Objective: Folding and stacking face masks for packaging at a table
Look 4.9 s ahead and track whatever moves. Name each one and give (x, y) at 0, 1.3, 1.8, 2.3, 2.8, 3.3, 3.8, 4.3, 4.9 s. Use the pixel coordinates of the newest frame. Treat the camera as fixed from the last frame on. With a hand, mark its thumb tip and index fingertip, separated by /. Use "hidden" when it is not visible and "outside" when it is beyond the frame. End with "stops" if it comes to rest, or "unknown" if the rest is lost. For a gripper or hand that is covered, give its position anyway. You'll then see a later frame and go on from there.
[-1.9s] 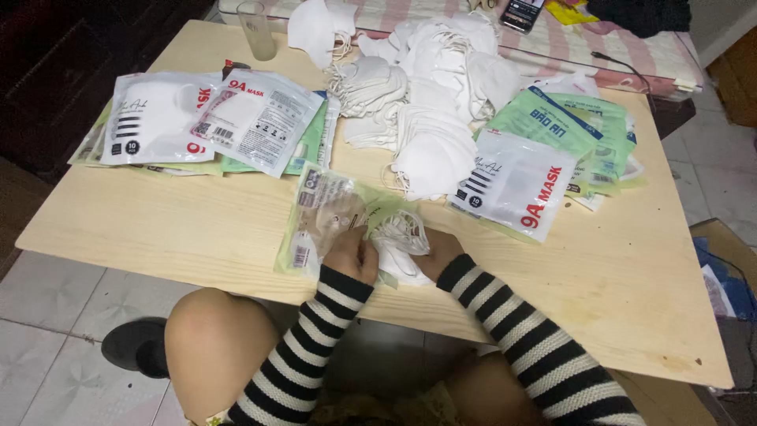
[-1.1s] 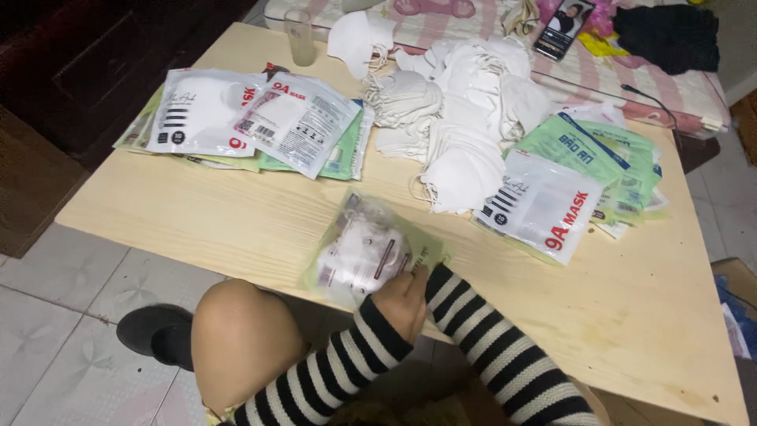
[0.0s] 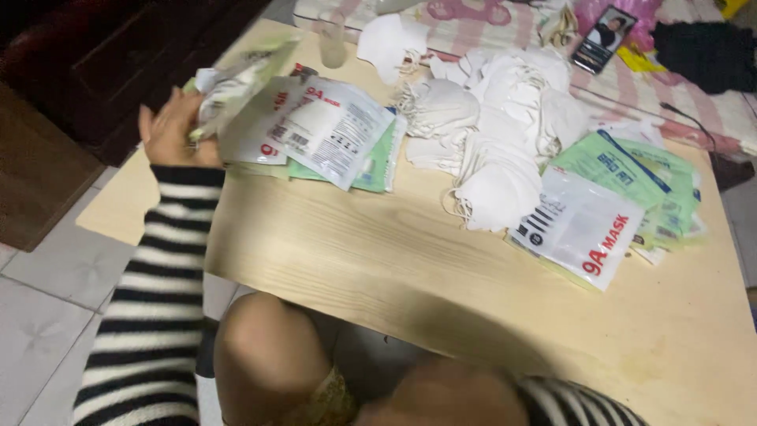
light green mask pouch with brown lettering: (240, 85) (270, 107) stops
stack of folded white face masks: (497, 196) (484, 205) (456, 236) (453, 244) (460, 238) (457, 236) (460, 234) (438, 225) (447, 234)
white face mask: hidden hidden hidden hidden hidden hidden hidden (507, 213) (448, 234)
left hand: (212, 125)/(207, 100) (434, 207)/(432, 191) (432, 215)/(436, 208) (434, 217)/(438, 209) (434, 222)/(436, 216) (427, 214)/(428, 204) (431, 221)/(428, 202) (414, 215)/(416, 208) (424, 212)/(426, 202)
right hand: (434, 361)/(418, 330) (498, 204)/(510, 194) (467, 230)/(469, 204) (462, 224)/(467, 206) (475, 214)/(479, 209) (476, 212)/(477, 206) (478, 209)/(480, 207) (538, 198)/(545, 190) (465, 214)/(467, 210)

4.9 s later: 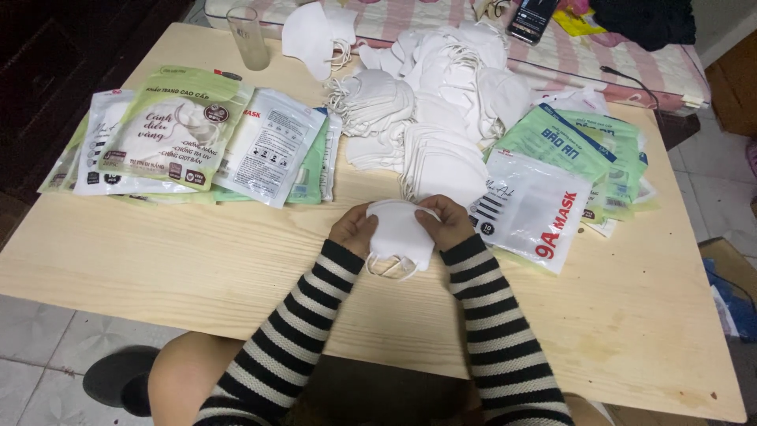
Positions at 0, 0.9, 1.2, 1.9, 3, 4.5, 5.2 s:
white face mask: hidden (450, 180) (455, 183) (406, 231) (403, 231) (414, 225) hidden
right hand: (418, 209)/(420, 204) (469, 185)/(479, 180) (483, 180)/(492, 171) (432, 209)/(438, 205) (428, 209)/(433, 204) (435, 209)/(440, 205) (444, 178)/(470, 153)

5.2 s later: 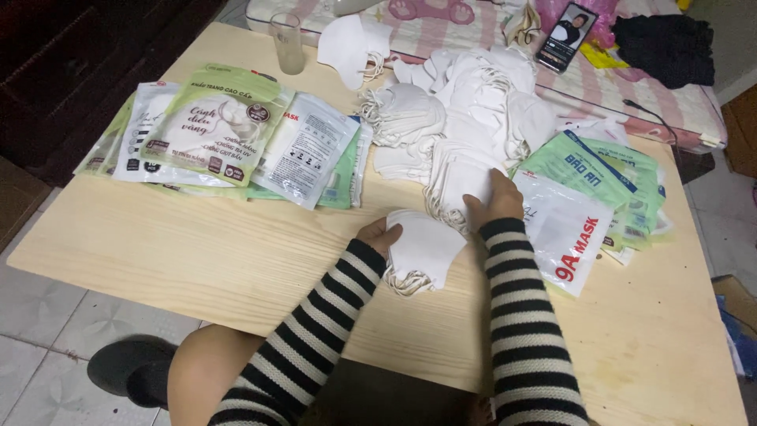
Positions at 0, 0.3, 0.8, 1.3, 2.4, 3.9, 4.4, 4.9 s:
left hand: (402, 222)/(401, 215) (403, 222)/(402, 216) (403, 223)/(403, 219) (406, 222)/(404, 221) (405, 221)/(398, 216) (392, 214)/(385, 211) (399, 219)/(386, 206) (396, 219)/(398, 219)
right hand: (467, 192)/(494, 170) (477, 194)/(491, 184) (466, 213)/(480, 197) (467, 213)/(470, 210) (429, 250)/(429, 246) (438, 229)/(440, 226) (468, 219)/(475, 197) (471, 216)/(468, 211)

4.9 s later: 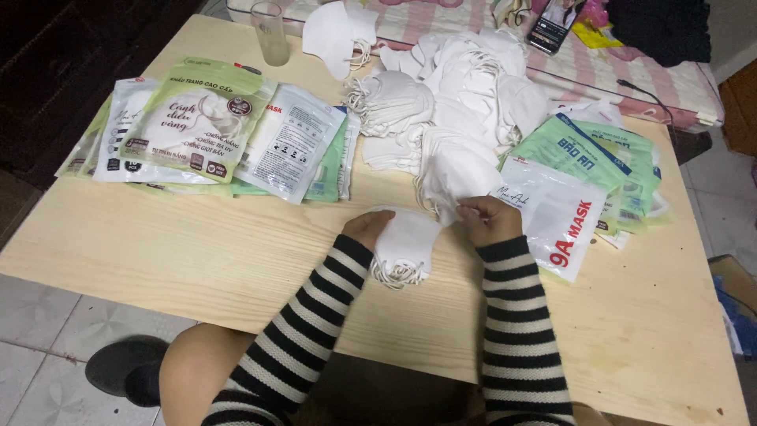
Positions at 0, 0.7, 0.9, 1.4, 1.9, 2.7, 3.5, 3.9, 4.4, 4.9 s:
white face mask: (459, 183) (451, 199) (447, 200) (441, 235) hidden hidden hidden hidden hidden hidden
left hand: (387, 213)/(389, 213) (391, 218)/(393, 217) (393, 219)/(396, 218) (375, 200)/(396, 215) (390, 216)/(392, 217) (400, 217)/(407, 216) (384, 214)/(386, 217) (389, 215)/(391, 216) (391, 220)/(395, 221) (396, 222)/(402, 225)
right hand: (463, 208)/(460, 202) (449, 205)/(471, 181) (448, 217)/(453, 194) (456, 216)/(457, 209) (449, 208)/(465, 196) (434, 221)/(445, 194) (432, 218)/(429, 196) (416, 228)/(426, 209) (415, 233)/(418, 226) (427, 227)/(428, 220)

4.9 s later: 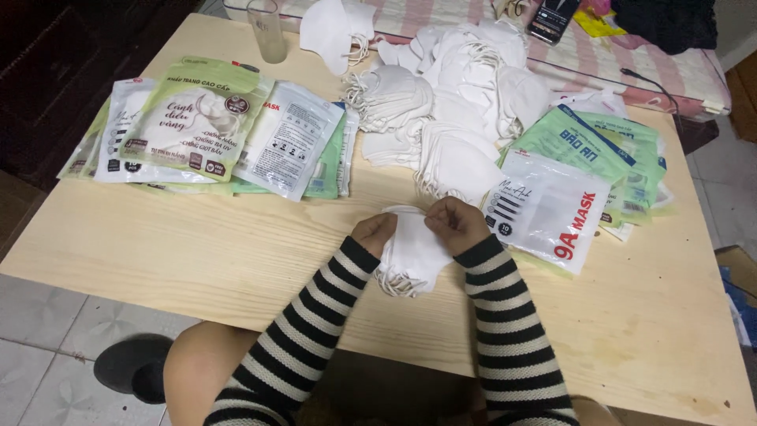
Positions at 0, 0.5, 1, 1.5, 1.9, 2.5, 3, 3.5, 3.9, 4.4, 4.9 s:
white face mask: hidden hidden (455, 177) (455, 189) (468, 197) (423, 234) (416, 236) (424, 233) hidden hidden hidden
white face mask: hidden hidden hidden hidden hidden hidden hidden hidden (459, 163) (460, 168) (405, 231)
left hand: (395, 217)/(401, 219) (397, 216)/(397, 216) (393, 214)/(396, 214) (393, 217)/(395, 217) (384, 206)/(385, 196) (382, 204)/(390, 203) (386, 205)/(394, 206) (383, 206)/(392, 206) (393, 204)/(398, 211) (393, 215)/(394, 213) (391, 211)/(392, 210)
right hand: (426, 221)/(427, 213) (449, 199)/(455, 184) (444, 224)/(448, 214) (466, 200)/(475, 186) (500, 187)/(507, 177) (446, 211)/(451, 205) (435, 212)/(439, 208) (445, 206)/(449, 200) (454, 197)/(454, 192) (461, 192)/(461, 187) (420, 225)/(426, 204)

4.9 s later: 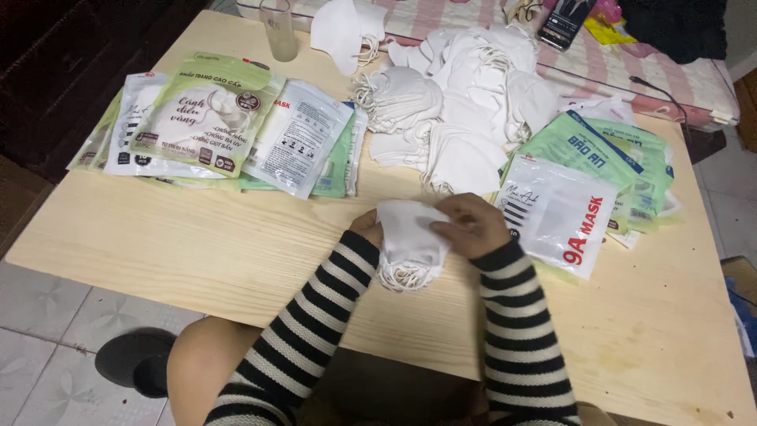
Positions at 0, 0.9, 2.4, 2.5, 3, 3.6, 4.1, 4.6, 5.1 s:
stack of folded white face masks: (409, 247) (412, 250) (417, 249) (417, 250) (417, 249) (411, 247) (412, 248) (421, 243) (401, 227)
white face mask: hidden hidden (462, 169) (462, 169) (463, 175) (438, 225) (431, 227) (428, 233) (399, 213)
left hand: (398, 212)/(399, 212) (404, 215)/(409, 213) (403, 219)/(400, 215) (402, 217)/(401, 216) (404, 217)/(402, 215) (391, 209)/(390, 210) (394, 209)/(394, 207) (396, 202)/(395, 205) (366, 196)/(370, 181)
right hand: (427, 227)/(434, 206) (428, 216)/(431, 211) (467, 190)/(496, 161) (468, 190)/(498, 162) (499, 170)/(509, 166) (463, 213)/(469, 204) (460, 207)/(466, 200) (449, 215)/(454, 204) (425, 215)/(437, 202)

